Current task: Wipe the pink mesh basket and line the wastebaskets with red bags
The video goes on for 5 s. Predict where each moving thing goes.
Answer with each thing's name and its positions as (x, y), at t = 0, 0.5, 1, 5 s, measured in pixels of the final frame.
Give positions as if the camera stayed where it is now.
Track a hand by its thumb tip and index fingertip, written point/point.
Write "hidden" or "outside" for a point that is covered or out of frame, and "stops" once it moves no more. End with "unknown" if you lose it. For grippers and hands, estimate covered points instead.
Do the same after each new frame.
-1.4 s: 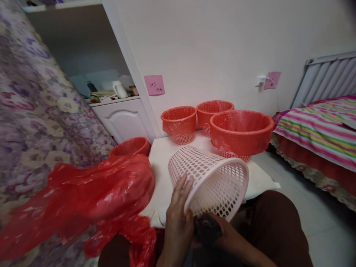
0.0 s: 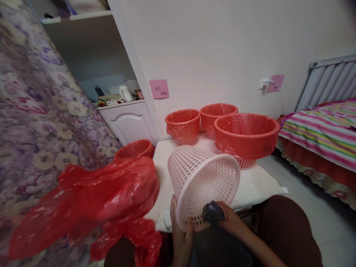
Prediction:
pink mesh basket: (202, 184) (208, 184) (210, 180) (218, 193)
dark gray cleaning cloth: (214, 214) (216, 210) (207, 222) hidden
left hand: (187, 216)/(174, 201) (188, 216)/(188, 189) (190, 212)/(190, 186) (216, 234)/(211, 207)
right hand: (215, 223)/(208, 211) (226, 215)/(214, 202) (212, 229)/(203, 215) unknown

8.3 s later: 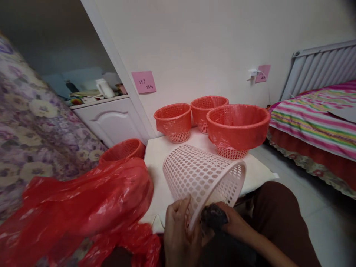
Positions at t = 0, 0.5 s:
left hand: (192, 219)/(188, 201) (185, 227)/(179, 208)
right hand: (219, 226)/(210, 212) (227, 218)/(212, 204)

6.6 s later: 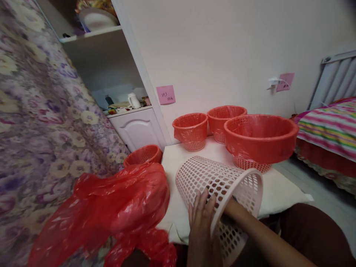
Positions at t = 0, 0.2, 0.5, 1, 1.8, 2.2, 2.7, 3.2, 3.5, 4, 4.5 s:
pink mesh basket: (219, 196) (220, 196) (221, 195) (220, 196) (219, 196) (221, 192) (222, 193) (222, 194) (223, 195) (223, 197) (226, 191)
dark gray cleaning cloth: hidden hidden hidden (224, 193) (241, 198) (230, 241) (244, 226) (256, 215) (249, 223) (242, 208) (228, 220)
left hand: (209, 232)/(213, 199) (209, 231)/(215, 198) (213, 233)/(205, 205) (212, 229)/(218, 199) (214, 227)/(219, 197) (211, 226)/(219, 195) (213, 227)/(222, 195) (217, 229)/(215, 198) (211, 233)/(201, 210) (216, 233)/(208, 207) (212, 229)/(210, 203)

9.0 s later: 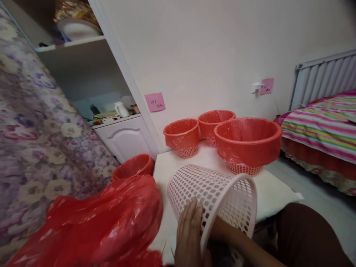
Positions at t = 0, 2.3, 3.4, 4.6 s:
dark gray cleaning cloth: hidden hidden (248, 213) (235, 215)
left hand: (196, 247)/(200, 209) (220, 248)/(214, 218) (202, 232)/(210, 203) (206, 236)/(203, 209)
right hand: (197, 223)/(192, 209) (224, 204)/(217, 195) (265, 226)/(246, 203) (247, 229)/(232, 212)

